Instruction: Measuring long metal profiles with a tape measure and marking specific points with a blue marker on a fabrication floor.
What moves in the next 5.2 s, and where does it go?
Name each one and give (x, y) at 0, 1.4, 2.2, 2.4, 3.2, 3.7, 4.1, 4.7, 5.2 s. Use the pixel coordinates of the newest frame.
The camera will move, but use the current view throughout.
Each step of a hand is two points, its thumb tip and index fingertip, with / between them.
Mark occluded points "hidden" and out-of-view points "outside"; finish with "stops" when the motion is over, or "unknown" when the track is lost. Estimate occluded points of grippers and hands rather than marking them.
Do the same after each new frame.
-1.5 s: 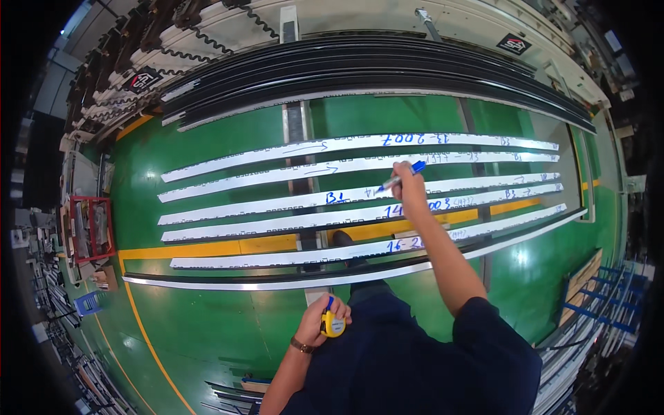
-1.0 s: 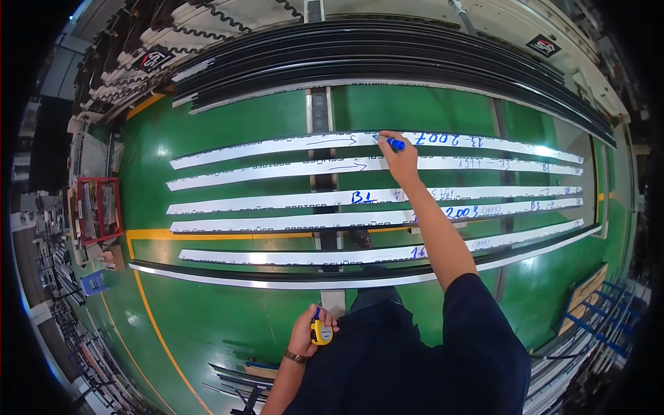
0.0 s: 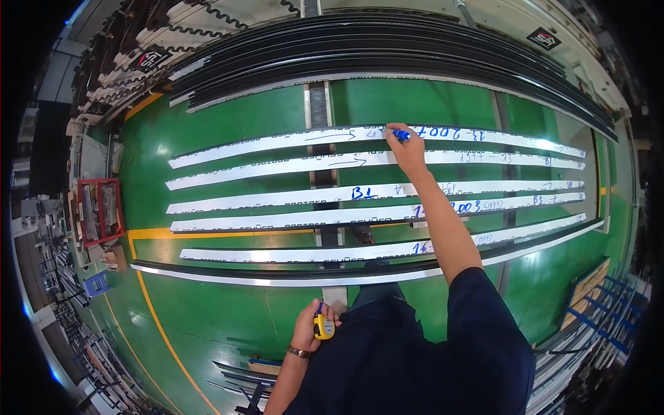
blue marker: (399, 134) (414, 131) (435, 144) (424, 189) (349, 362) (351, 358) (330, 350) (287, 358) (272, 334)
yellow tape measure: (324, 327) (327, 328) (333, 328) (334, 330) (321, 375) (318, 380) (301, 369) (290, 360) (286, 354)
left hand: (314, 299)/(323, 313) (318, 300)/(326, 317) (330, 301)/(336, 316) (338, 307)/(340, 316) (332, 363)/(332, 364) (327, 370)/(326, 372) (306, 353)/(310, 358) (280, 337)/(298, 331) (263, 331)/(279, 332)
right hand: (388, 134)/(389, 129) (402, 133)/(403, 129) (428, 139)/(424, 137) (419, 182)/(411, 186) (336, 360)/(338, 363) (336, 363)/(334, 364) (314, 355)/(314, 349) (282, 367)/(277, 348) (277, 369)/(290, 330)

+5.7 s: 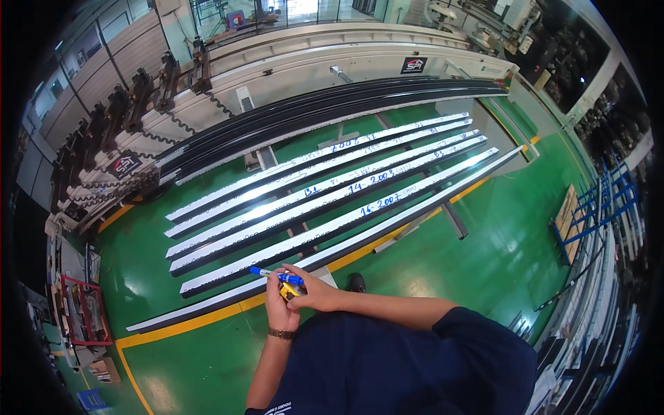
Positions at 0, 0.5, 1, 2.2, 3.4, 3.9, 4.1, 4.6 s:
blue marker: (276, 275) (273, 279) (273, 280) (237, 306) (331, 366) (326, 347) (326, 346) (332, 358)
yellow tape measure: (290, 290) (290, 292) (291, 293) (293, 296) (425, 281) (414, 285) stops
left hand: (270, 274)/(283, 271) (267, 279)/(280, 274) (268, 278)/(278, 275) (236, 305)/(239, 301) (339, 357)/(338, 364) (328, 340)/(336, 347) (326, 338)/(335, 344) (338, 350)/(340, 358)
right hand: (292, 305)/(284, 265) (290, 304)/(279, 273) (289, 306)/(278, 276) (292, 303)/(285, 296) (418, 281)/(424, 284) (410, 287)/(412, 288) stops

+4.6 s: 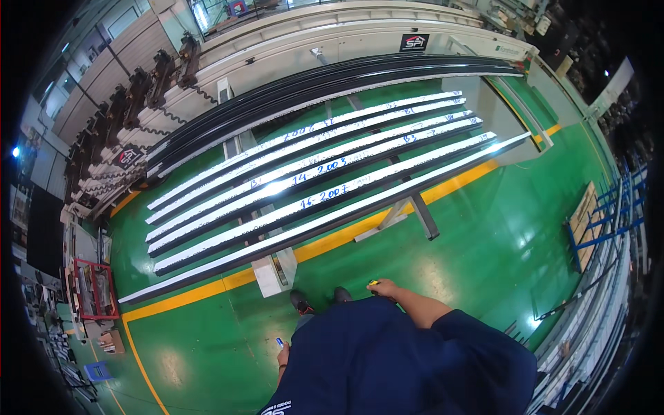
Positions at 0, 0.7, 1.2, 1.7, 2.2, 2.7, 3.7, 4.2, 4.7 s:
blue marker: (282, 345) (278, 340) (278, 338) (286, 306) (308, 301) (315, 301) (283, 343) (265, 326) (231, 275)
yellow tape measure: (373, 285) (372, 290) (372, 287) (352, 287) (338, 300) (355, 299) (383, 297) (372, 275) (365, 229)
long metal profile marked 3-2914: (328, 221) (328, 221) (328, 221) (328, 221) (328, 221) (328, 221) (328, 221) (328, 221) (331, 235)
left hand: (287, 339)/(292, 347) (281, 335)/(290, 343) (282, 333)/(289, 341) (295, 304)/(299, 312) (315, 301)/(319, 308) (320, 303)/(323, 308) (292, 340)/(290, 347) (271, 323)/(272, 326) (239, 274)/(234, 275)
right hand: (365, 288)/(374, 286) (365, 289)/(371, 292) (371, 275)/(368, 282) (342, 278)/(347, 284) (327, 299)/(327, 296) (327, 307)/(326, 300) (376, 289)/(380, 297) (366, 260)/(366, 269) (367, 207)/(369, 216)

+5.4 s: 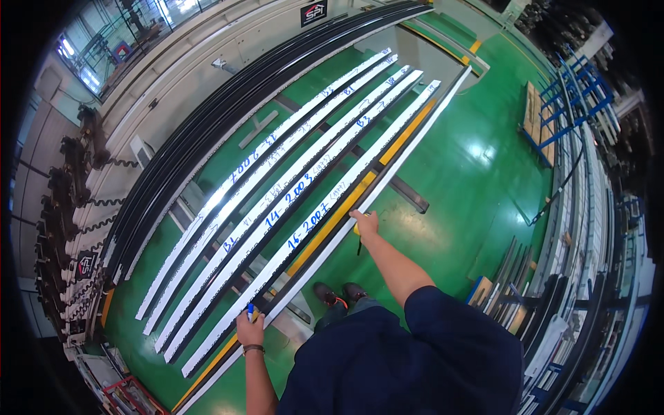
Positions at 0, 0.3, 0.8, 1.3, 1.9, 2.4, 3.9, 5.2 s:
blue marker: (250, 313) (263, 321) (286, 307) (298, 297) (306, 310) (299, 286) hidden hidden
yellow tape measure: (358, 227) (365, 234) (389, 246) (402, 224) (400, 227) (396, 205) (402, 238) (364, 272)
long metal profile marked 3-2914: (316, 255) (324, 262) (345, 260) (356, 248) (374, 239) (332, 259) (339, 254) (339, 254)
left hand: (262, 317)/(247, 311) (276, 325)/(261, 320) (298, 314)/(283, 304) (313, 308)/(298, 299) (320, 319)/(302, 312) (307, 298)/(294, 292) (352, 347)/(357, 345) (401, 378)/(401, 376)
right hand: (351, 214)/(366, 212) (361, 220)/(368, 219) (387, 232)/(386, 233) (399, 211)/(397, 213) (396, 216)/(393, 216) (392, 194)/(387, 195) (387, 237)/(388, 234) (350, 278)/(354, 276)

